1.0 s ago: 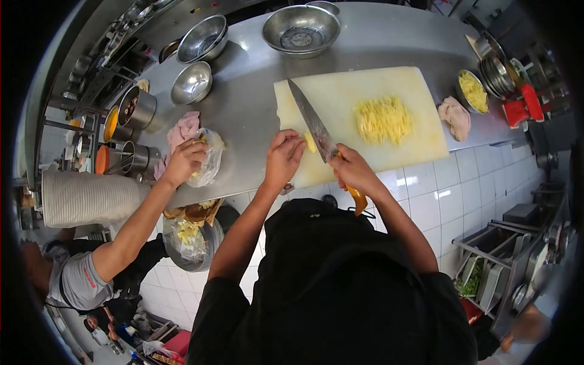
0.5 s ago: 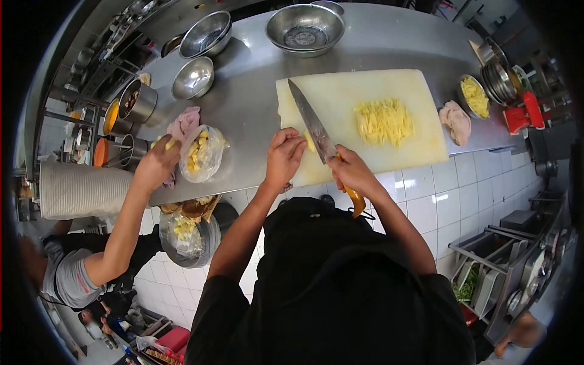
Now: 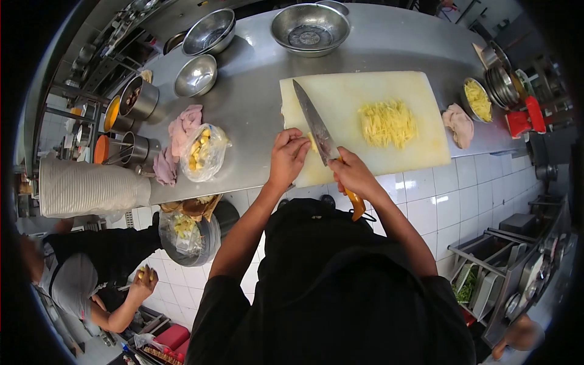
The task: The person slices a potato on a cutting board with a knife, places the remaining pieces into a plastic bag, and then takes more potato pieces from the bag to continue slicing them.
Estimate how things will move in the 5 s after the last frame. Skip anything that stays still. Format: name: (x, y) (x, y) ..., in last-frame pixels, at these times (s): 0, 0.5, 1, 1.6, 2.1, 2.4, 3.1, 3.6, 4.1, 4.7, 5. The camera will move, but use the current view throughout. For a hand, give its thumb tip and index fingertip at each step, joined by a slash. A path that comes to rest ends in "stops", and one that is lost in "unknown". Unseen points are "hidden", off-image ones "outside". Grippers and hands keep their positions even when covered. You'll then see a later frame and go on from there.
right hand: (331, 162)/(330, 161) (326, 162)/(330, 157) (319, 163)/(325, 155) (324, 162)/(325, 164) (324, 167)/(330, 161) (326, 166)/(329, 166) (328, 161)/(329, 164) (327, 162)/(329, 166) (324, 163)/(330, 159) (320, 160)/(326, 155) (322, 158)/(328, 155)

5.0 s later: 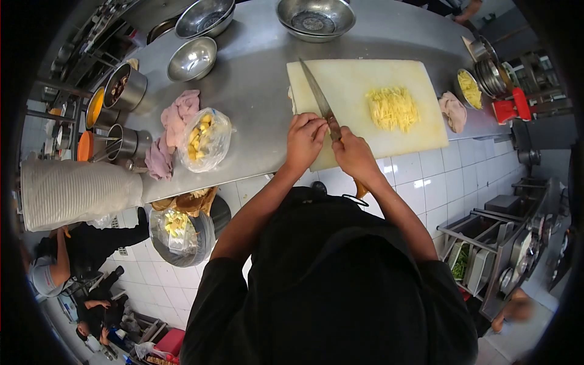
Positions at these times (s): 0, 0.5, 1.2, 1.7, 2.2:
chef's knife with orange handle: (333, 126) (343, 125) (363, 131) (358, 138) (340, 151)
peeled potato piece: (326, 125) (326, 122) (325, 124) (313, 128) (321, 138)
left hand: (326, 126)/(325, 122) (327, 130)/(323, 121) (328, 130)/(320, 121) (313, 124)/(310, 121) (321, 137)/(318, 134)
right hand: (338, 141)/(341, 137) (346, 138)/(347, 142) (365, 144)/(365, 147) (363, 153)/(365, 158) (347, 163)/(350, 163)

